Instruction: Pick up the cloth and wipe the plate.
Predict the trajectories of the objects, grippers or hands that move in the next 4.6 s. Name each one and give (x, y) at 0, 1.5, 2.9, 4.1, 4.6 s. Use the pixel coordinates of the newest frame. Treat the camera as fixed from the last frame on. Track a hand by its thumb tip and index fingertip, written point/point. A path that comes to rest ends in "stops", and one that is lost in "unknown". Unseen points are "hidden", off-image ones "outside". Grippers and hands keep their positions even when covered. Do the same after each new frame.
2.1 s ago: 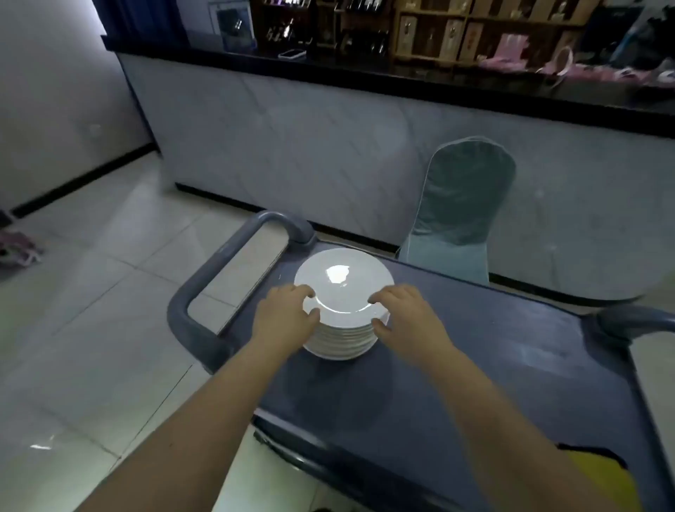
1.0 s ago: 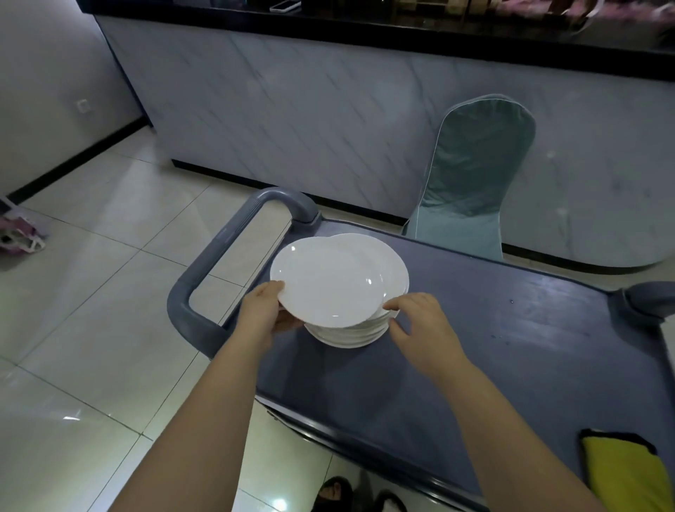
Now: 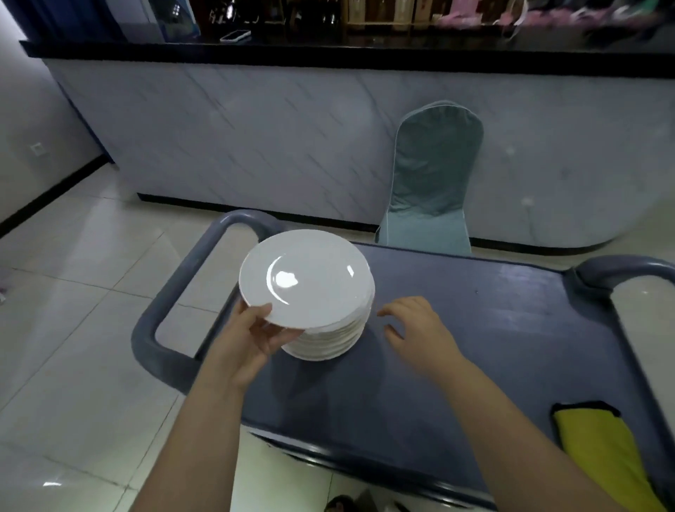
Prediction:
round white plate: (305, 279) (528, 343) (493, 312) (408, 272) (403, 235)
yellow cloth with black trim: (603, 454) (529, 328) (499, 315) (433, 218) (425, 191)
left hand: (275, 307)/(271, 282) (501, 366)/(493, 331) (471, 351)/(464, 313) (409, 231)/(400, 240) (407, 191)/(400, 199)
right hand: (388, 327)/(382, 318) (495, 350)/(490, 317) (468, 337)/(447, 304) (420, 246)/(437, 199) (415, 226)/(430, 184)

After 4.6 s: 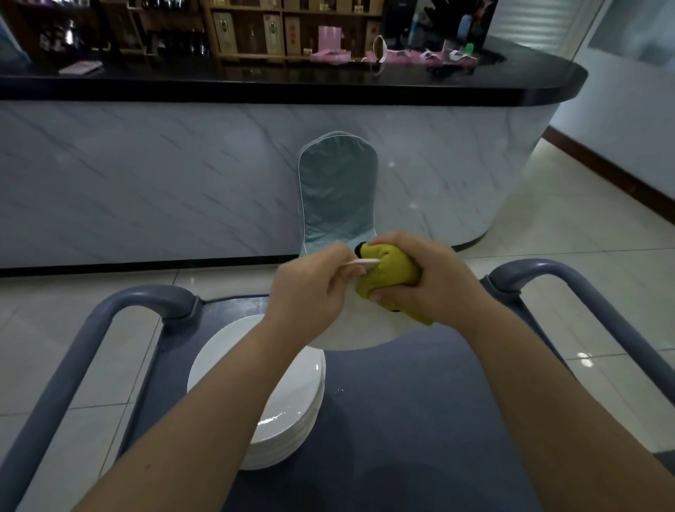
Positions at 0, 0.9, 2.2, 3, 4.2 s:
round white plate: (356, 308) (373, 286) (423, 316) (440, 319) (434, 316)
yellow cloth with black trim: (389, 276) (427, 295) (473, 308) (470, 292) (471, 287)
left hand: (351, 258)/(343, 266) (312, 242)/(322, 253) (386, 271)/(385, 279) (451, 264)/(428, 271) (455, 256)/(438, 259)
right hand: (368, 295)/(371, 243) (411, 278)/(429, 260) (450, 303)/(464, 279) (447, 296)/(449, 265) (448, 290)/(451, 259)

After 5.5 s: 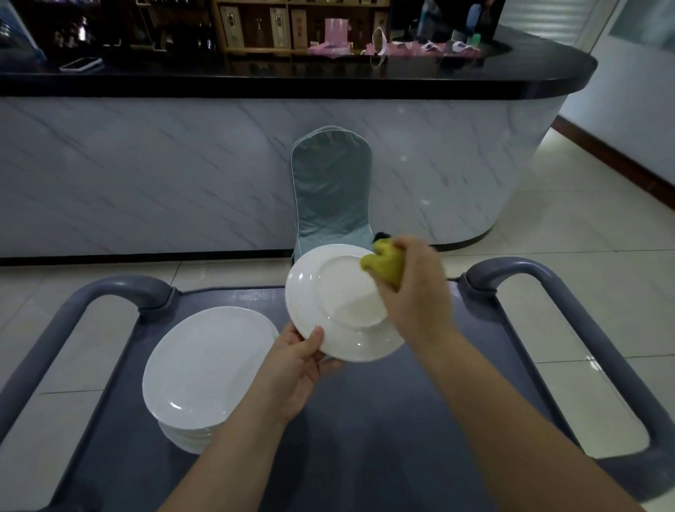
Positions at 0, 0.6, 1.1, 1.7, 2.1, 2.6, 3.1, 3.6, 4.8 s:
round white plate: (347, 302) (351, 310) (344, 314) (370, 315) (368, 315) (340, 307) (352, 328) (353, 322) (371, 315)
yellow cloth with black trim: (385, 262) (341, 319) (385, 325) (358, 310) (381, 262) (343, 307) (328, 257) (366, 252) (377, 252)
left hand: (324, 327)/(326, 309) (324, 337)/(330, 315) (327, 347)/(326, 320) (346, 343)/(346, 317) (352, 350)/(351, 320) (327, 346)/(321, 315) (333, 353)/(331, 317) (329, 354)/(326, 320) (357, 352)/(352, 318)
right hand: (368, 270)/(392, 242) (340, 348)/(325, 307) (382, 344)/(370, 305) (346, 327)/(344, 290) (369, 275)/(375, 242) (340, 328)/(331, 297) (329, 273)/(318, 246) (357, 251)/(349, 228) (369, 263)/(367, 235)

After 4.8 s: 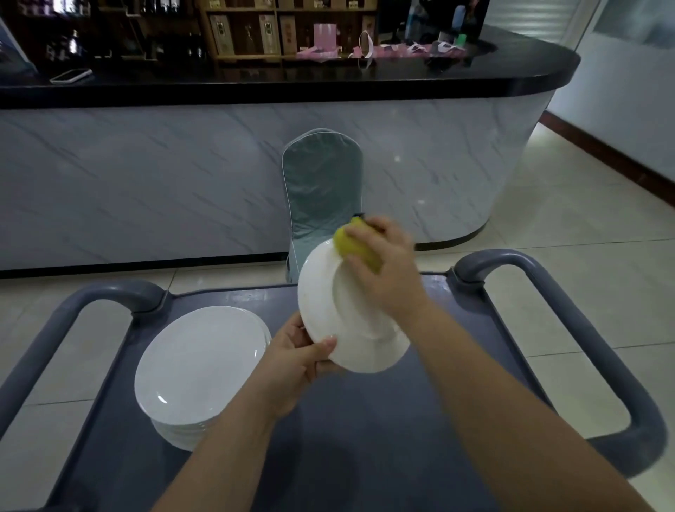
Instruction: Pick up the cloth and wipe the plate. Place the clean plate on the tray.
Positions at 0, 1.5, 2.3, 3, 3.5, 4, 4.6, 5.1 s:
round white plate: (353, 306) (392, 323) (392, 344) (377, 303) (426, 330) (428, 347) (449, 286) (438, 334)
yellow cloth with black trim: (358, 245) (405, 297) (374, 269) (418, 341) (459, 310) (444, 334) (517, 393) (527, 407)
left hand: (340, 342)/(336, 310) (382, 359)/(374, 327) (363, 356)/(367, 331) (364, 324)/(364, 310) (403, 354)/(408, 326) (409, 363)/(411, 338) (418, 299)/(431, 300) (412, 376)/(424, 371)
right hand: (350, 256)/(348, 229) (397, 307)/(397, 282) (372, 281)/(362, 262) (412, 351)/(408, 328) (449, 312)/(453, 295) (435, 346)/(434, 323) (507, 390)/(513, 368) (517, 404)/(524, 382)

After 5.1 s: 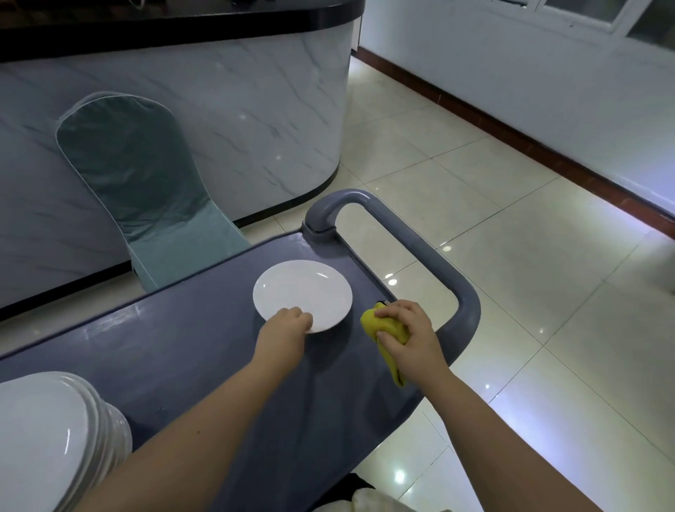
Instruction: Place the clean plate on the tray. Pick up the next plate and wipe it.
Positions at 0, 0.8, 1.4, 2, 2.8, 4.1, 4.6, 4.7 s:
round white plate: (303, 296) (298, 310) stops
round white plate: (21, 449) (21, 449) (21, 449) (2, 466) outside (111, 379) (131, 374) (106, 362)
yellow cloth with black trim: (385, 333) (248, 376) (211, 470) (213, 455) (187, 463) outside (20, 335) (95, 315)
left hand: (290, 347)/(299, 338) (189, 363)/(180, 359) (37, 492)/(22, 479) outside outside outside (6, 493)/(11, 411) outside
right hand: (378, 333)/(376, 313) (254, 392)/(238, 375) (214, 425)/(197, 428) (211, 503)/(174, 473) (168, 507)/(157, 431) outside (51, 338)/(2, 318) (108, 322)/(71, 300)

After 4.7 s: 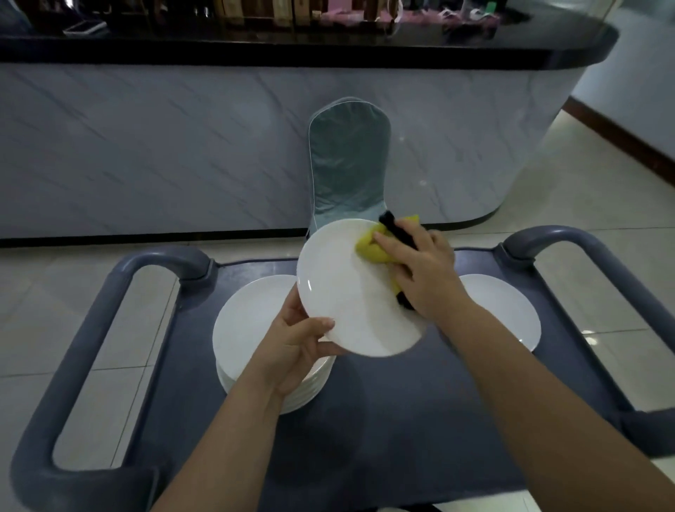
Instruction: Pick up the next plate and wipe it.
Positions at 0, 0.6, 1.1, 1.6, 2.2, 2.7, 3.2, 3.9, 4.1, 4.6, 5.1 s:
round white plate: (362, 287) (380, 289) (383, 299) (388, 304) (371, 306) (380, 293) (391, 298) (389, 288) (388, 254) (397, 293) (385, 320)
yellow cloth with black trim: (388, 249) (374, 312) (361, 305) (359, 295) (406, 256) (416, 261) (424, 275) (444, 261) (453, 239) (439, 269) (413, 297)
left hand: (339, 328)/(334, 280) (363, 331)/(361, 284) (360, 342)/(361, 292) (359, 344)/(365, 292) (379, 246)/(368, 255) (394, 239)/(373, 248) (408, 245)/(393, 248) (437, 222)/(402, 231) (391, 165)/(382, 182) (412, 235)/(400, 240) (382, 267)/(370, 269)
right hand: (395, 258)/(378, 233) (386, 328)/(365, 292) (374, 321)/(345, 290) (370, 310)/(346, 281) (391, 236)/(390, 200) (394, 281)/(405, 227) (399, 276)/(420, 247) (416, 261)/(436, 229) (426, 238)/(459, 201) (413, 272)/(429, 235) (394, 298)/(407, 272)

